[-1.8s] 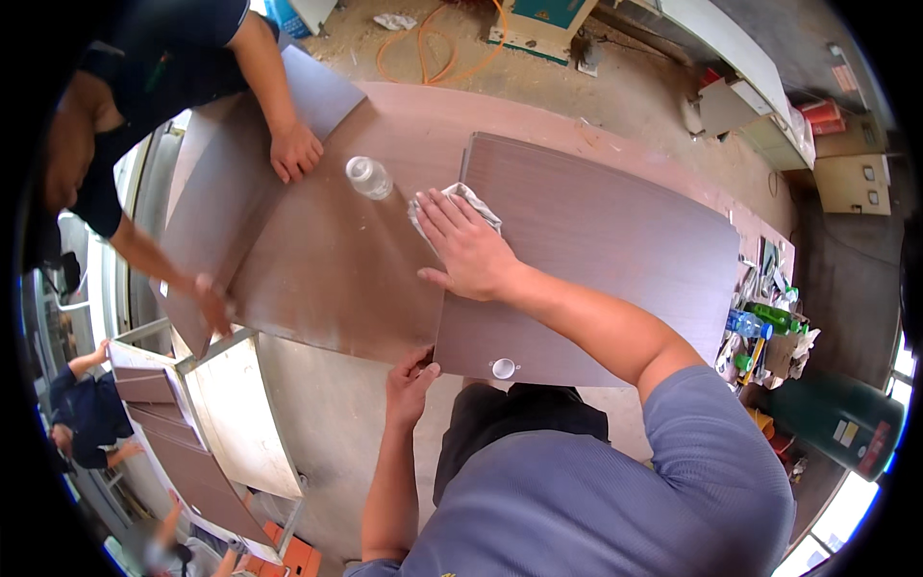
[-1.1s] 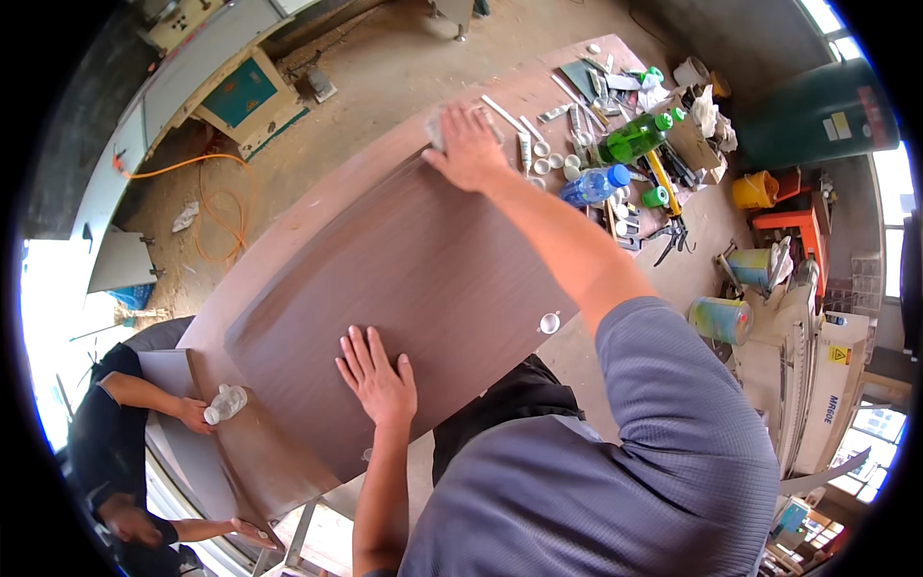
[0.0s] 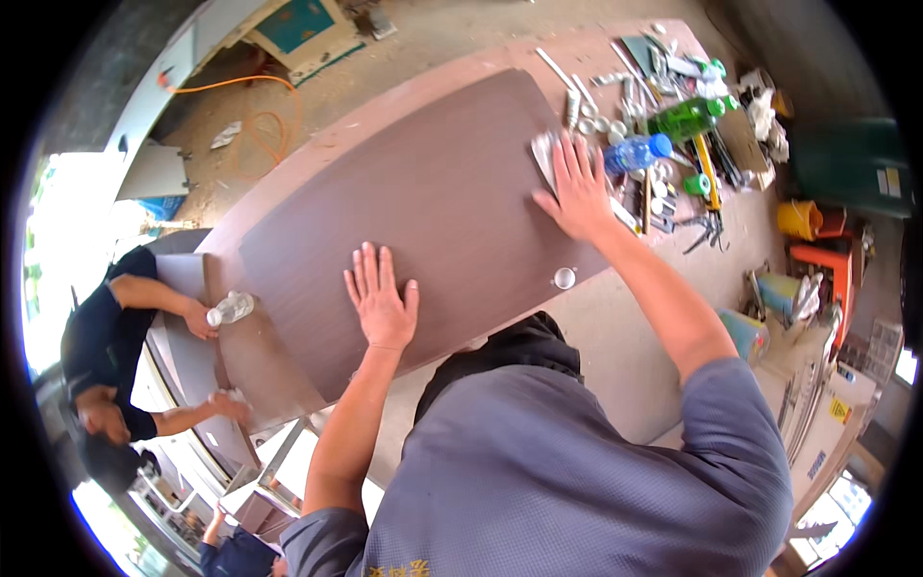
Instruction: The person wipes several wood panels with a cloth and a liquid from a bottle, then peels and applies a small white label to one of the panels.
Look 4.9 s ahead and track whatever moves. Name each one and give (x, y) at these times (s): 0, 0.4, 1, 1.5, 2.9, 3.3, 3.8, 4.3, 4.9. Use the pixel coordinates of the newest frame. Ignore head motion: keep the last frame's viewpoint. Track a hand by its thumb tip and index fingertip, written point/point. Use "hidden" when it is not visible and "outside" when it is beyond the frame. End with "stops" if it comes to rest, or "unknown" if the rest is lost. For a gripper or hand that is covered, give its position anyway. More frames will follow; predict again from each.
white wiping cloth: (557, 162) (342, 205) (348, 362) (385, 338) (693, 257) (629, 291) (472, 237) (452, 312) (611, 225)
brown wood panel with white label: (418, 231) (430, 233) (423, 230) (423, 230) (432, 270) (400, 186) (427, 231) (435, 236) (435, 236)
left hand: (409, 283)/(382, 248) (312, 395)/(317, 382) (313, 381)/(334, 361) (334, 365)/(305, 342) (324, 371)/(327, 310) (268, 89)/(254, 117) (349, 195)/(322, 168) (348, 214)/(322, 186) unknown
right hand: (540, 192)/(562, 144) (329, 249)/(325, 195) (365, 392)/(337, 357) (392, 366)/(368, 327) (710, 253)/(693, 234) (652, 285)/(637, 269) (444, 289)/(454, 233) (448, 336)/(465, 278) (548, 254)/(600, 218)

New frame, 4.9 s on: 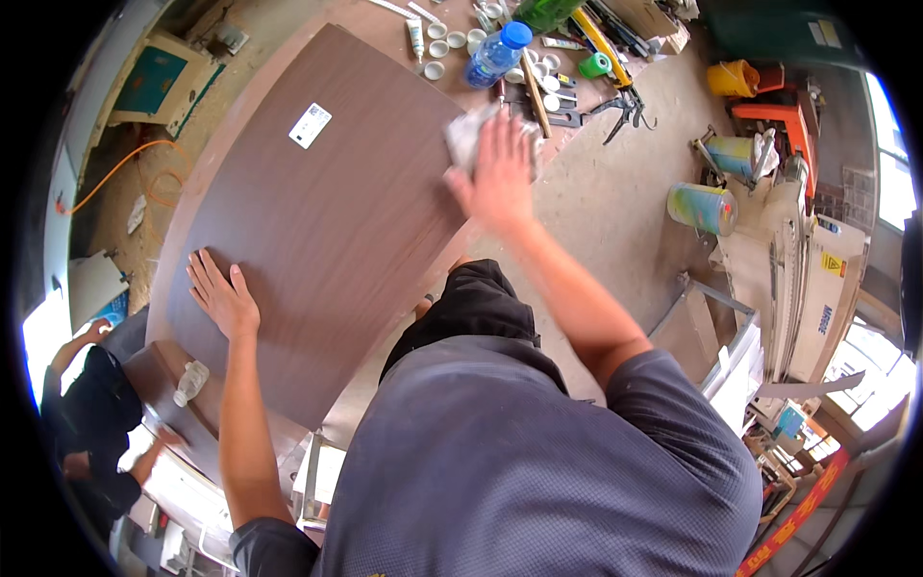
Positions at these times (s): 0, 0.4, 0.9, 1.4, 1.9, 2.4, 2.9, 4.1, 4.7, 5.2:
white wiping cloth: (487, 141) (437, 205) (356, 82) (270, 96) (313, 30) (278, 80) (194, 291) (214, 350) (340, 350) (451, 125)
brown wood panel with white label: (325, 224) (325, 224) (325, 224) (325, 224) (325, 224) (325, 224) (324, 222) (320, 224) (311, 217) (318, 205)
right hand: (431, 202)/(472, 139) (417, 260)/(430, 192) (338, 123)/(350, 65) (255, 126)/(264, 68) (288, 73)/(304, 19) (248, 139)/(254, 88) (202, 311)/(176, 267) (257, 387)/(216, 363) (369, 378)/(321, 358) (447, 156)/(442, 103)

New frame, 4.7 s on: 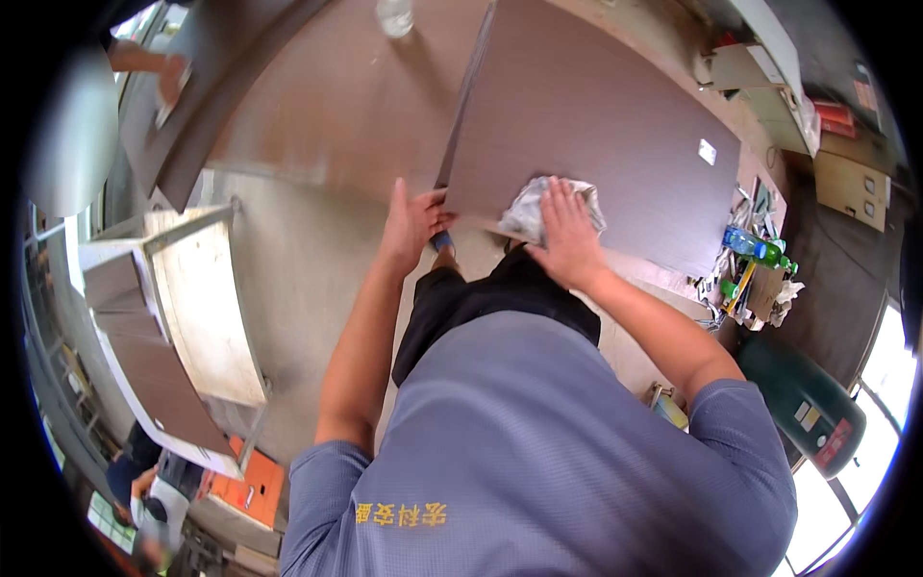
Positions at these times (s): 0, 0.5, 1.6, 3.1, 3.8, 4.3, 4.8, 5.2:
white wiping cloth: (551, 209) (690, 227) hidden (189, 295) (238, 416) (342, 407) (391, 385) (303, 395)
brown wood panel with white label: (591, 137) (585, 134) (417, 286) (189, 384) (178, 413) stops
left hand: (399, 182)/(450, 195) (429, 183)/(436, 191) (313, 352)/(330, 334) (220, 415)/(222, 405) (201, 429)/(199, 429) (217, 404)/(199, 395) (244, 401)/(227, 389) (282, 412)/(289, 390)
right hand: (513, 248)/(526, 189) (670, 231)/(700, 216) (716, 227)/(681, 220) (176, 299)/(195, 292) (225, 407)/(235, 409) (334, 407)/(346, 404) (385, 377)/(389, 373) (332, 394)/(310, 373)

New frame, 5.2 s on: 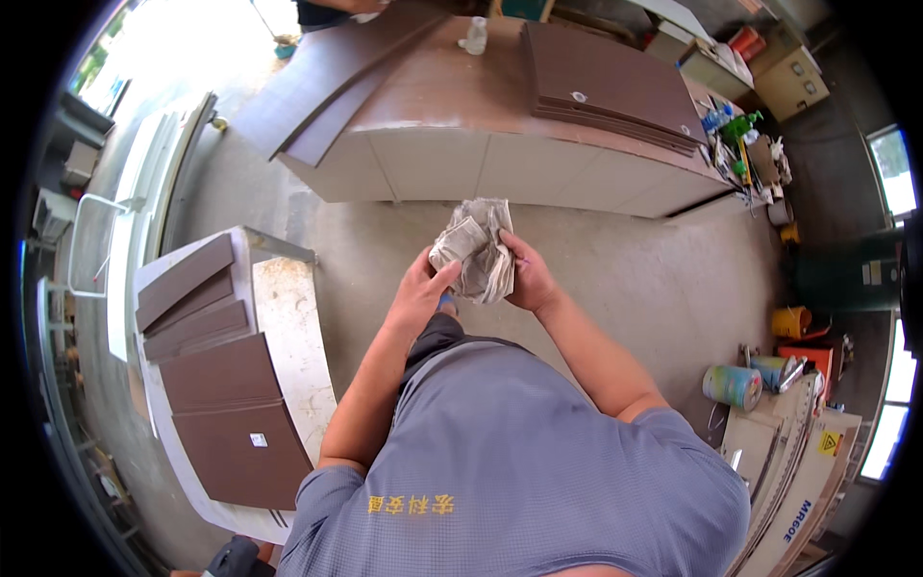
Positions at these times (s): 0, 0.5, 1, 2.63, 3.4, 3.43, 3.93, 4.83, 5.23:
white wiping cloth: (473, 250) (576, 133) (623, 113) (746, 117) (755, 131) (754, 132) (678, 92) (612, 52) (636, 58)
left hand: (453, 262)/(456, 249) (559, 113)/(558, 114) (622, 99)/(618, 97) (592, 90)/(586, 81) (576, 92)/(566, 76) (576, 92)/(566, 76) (563, 87)/(555, 70) (567, 88)/(559, 70) (577, 93)/(566, 72)
right hand: (505, 235)/(475, 235) (611, 135)/(580, 131) (630, 109)/(619, 111) (740, 112)/(742, 122) (756, 133)/(750, 135) (758, 135)/(752, 136) (675, 101)/(678, 93) (600, 61)/(606, 52) (617, 64)/(633, 55)

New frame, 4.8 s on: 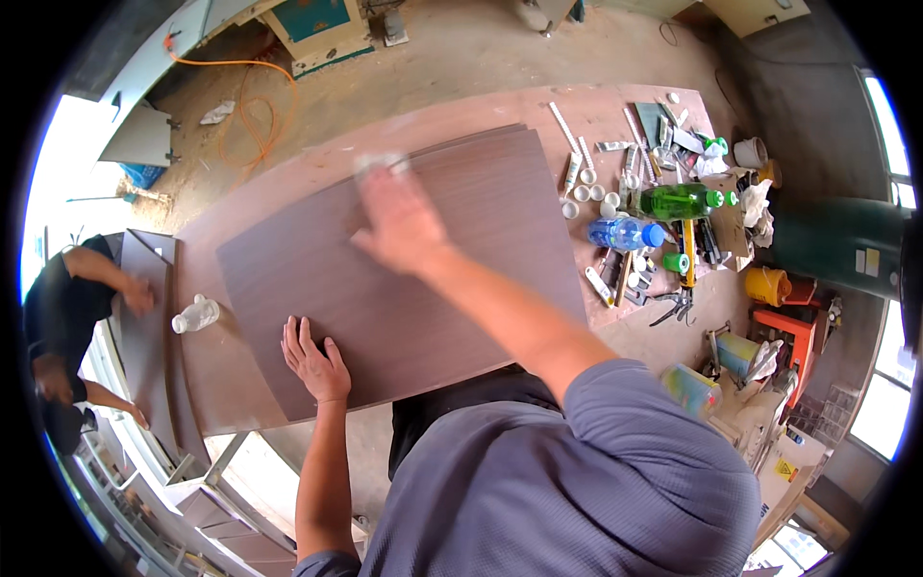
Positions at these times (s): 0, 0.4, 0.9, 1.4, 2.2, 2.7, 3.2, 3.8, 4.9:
white wiping cloth: (382, 173) (443, 142) (231, 243) (276, 369) (304, 390) (287, 395) (385, 346) (508, 302) (539, 147)
left hand: (326, 340)/(302, 317) (343, 339)/(311, 317) (314, 407)/(314, 402) (313, 404)/(318, 399) (296, 417)/(295, 406) (271, 417)/(267, 405) (277, 354)/(255, 333) (300, 339)/(281, 315) (306, 358)/(283, 329)
right hand: (358, 234)/(373, 177) (406, 182)/(436, 134) (242, 298)/(227, 252) (301, 403)/(272, 365) (344, 432)/(307, 402) (323, 438)/(287, 409) (393, 402)/(380, 357) (473, 338)/(510, 295) (506, 183)/(545, 146)

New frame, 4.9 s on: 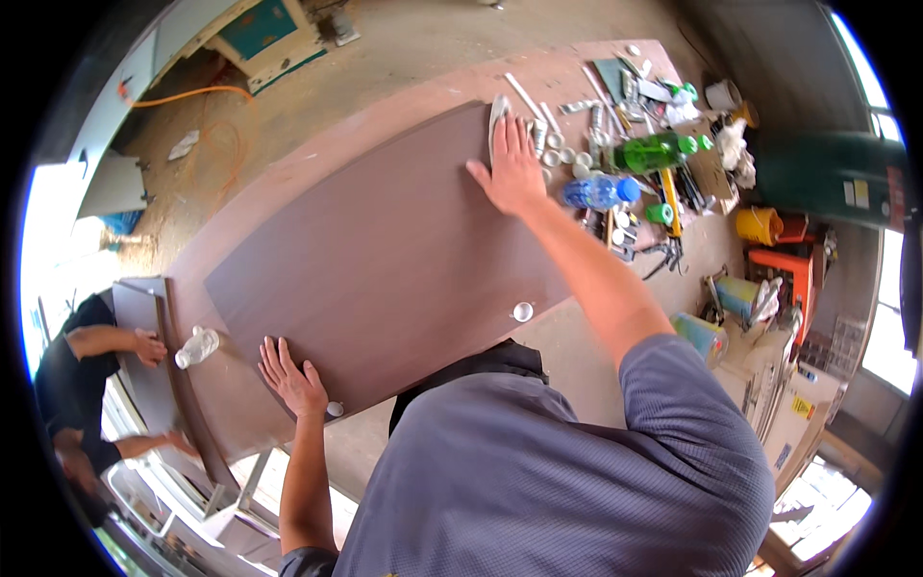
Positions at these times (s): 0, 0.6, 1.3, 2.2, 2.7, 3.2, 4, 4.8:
white wiping cloth: (503, 121) (513, 181) (480, 205) (577, 253) (600, 312) (548, 254) (407, 345) (534, 234)
brown wood panel with white label: (389, 260) (389, 260) (374, 253) (381, 267) (321, 230) (371, 261) (378, 271) (378, 271)
left hand: (306, 363)/(280, 338) (309, 354)/(281, 334) (308, 393)/(293, 379) (404, 386)/(411, 354) (176, 274)/(151, 270) (256, 198)/(241, 197) (293, 269)/(265, 245) (295, 279)/(267, 253)
right hand: (475, 161)/(509, 118) (479, 218)/(507, 175) (457, 243)/(477, 199) (576, 265)/(578, 243) (617, 322)/(608, 307) (559, 283)/(561, 246) (410, 388)/(408, 332) (510, 264)/(546, 221)

